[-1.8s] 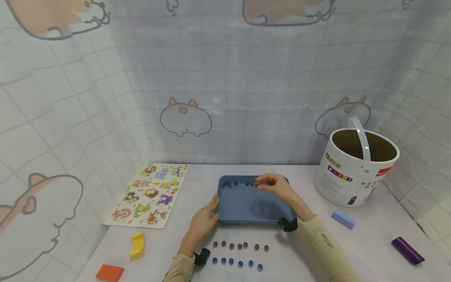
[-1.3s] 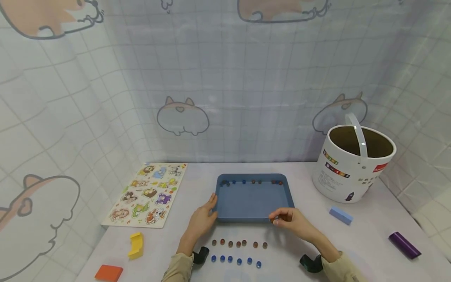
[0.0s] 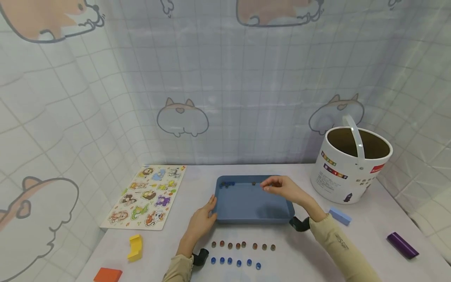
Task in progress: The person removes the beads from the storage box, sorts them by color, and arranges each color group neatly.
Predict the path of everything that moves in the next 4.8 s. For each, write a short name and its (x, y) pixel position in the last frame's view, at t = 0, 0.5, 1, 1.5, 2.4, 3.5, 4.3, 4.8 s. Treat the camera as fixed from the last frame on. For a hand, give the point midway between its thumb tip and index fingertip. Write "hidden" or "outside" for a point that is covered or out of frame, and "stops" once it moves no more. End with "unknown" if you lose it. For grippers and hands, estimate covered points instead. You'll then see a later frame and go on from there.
brown glass bead: hidden hidden hidden (224, 189) (251, 180) (286, 237) (283, 249) (283, 249)
right hand: (257, 190) (225, 180) (217, 187) (217, 190) (243, 180) (283, 241) (279, 253) (274, 236)

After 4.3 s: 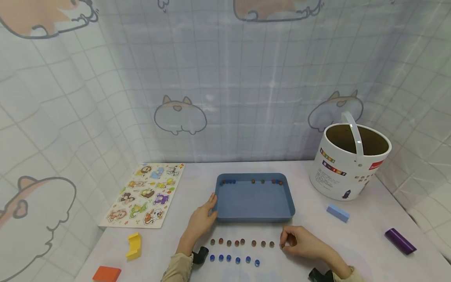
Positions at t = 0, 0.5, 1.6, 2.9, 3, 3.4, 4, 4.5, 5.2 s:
blue glass bead: (234, 182) (234, 182) hidden (235, 180) (237, 177) (254, 184) (266, 226) (269, 259) (267, 264)
right hand: (278, 251) (273, 234) (227, 176) (230, 180) (232, 177) (247, 184) (260, 230) (262, 264) (267, 236)

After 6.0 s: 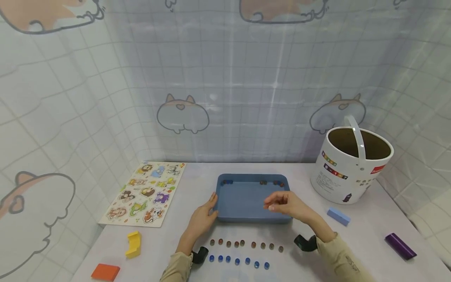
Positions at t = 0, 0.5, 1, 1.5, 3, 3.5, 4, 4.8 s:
blue glass bead: hidden hidden hidden (224, 182) (276, 253) (275, 266) (274, 271) (274, 271)
right hand: (262, 207) (221, 176) (217, 185) (218, 182) (271, 254) (269, 269) (270, 237) (235, 171)

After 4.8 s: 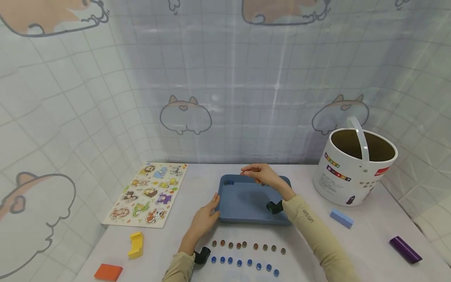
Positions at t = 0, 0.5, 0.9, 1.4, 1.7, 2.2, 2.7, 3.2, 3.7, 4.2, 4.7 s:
blue glass bead: (233, 183) (234, 184) (234, 184) (238, 183) (246, 175) (276, 201) (285, 243) (289, 264) (288, 270) stops
right hand: (237, 173) (225, 179) (226, 184) (232, 182) (240, 175) (270, 202) (279, 246) (282, 269) (279, 259) (270, 211) (239, 173)

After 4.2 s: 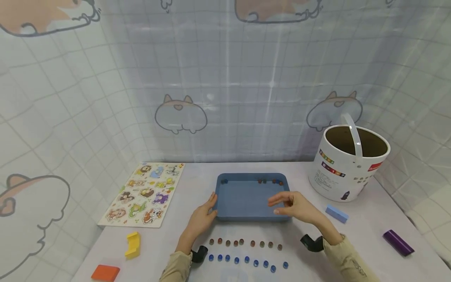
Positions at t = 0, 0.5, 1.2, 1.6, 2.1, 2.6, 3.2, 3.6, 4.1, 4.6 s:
brown glass bead: (226, 182) (226, 182) hidden hidden hidden (222, 185) (244, 173) (284, 188) (293, 232) (290, 246)
right hand: (266, 209) (235, 171) (218, 179) (219, 184) (214, 185) (214, 185) (238, 174) (279, 190) (290, 233) (286, 248)

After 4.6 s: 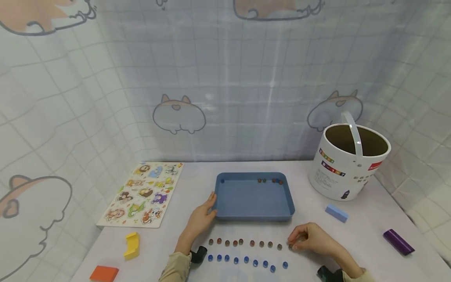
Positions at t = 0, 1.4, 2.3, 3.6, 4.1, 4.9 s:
blue glass bead: (222, 181) (222, 181) (224, 181) (243, 171) (274, 190) (301, 243)
right hand: (286, 248) (238, 176) (219, 181) (238, 171) (269, 190) (295, 242)

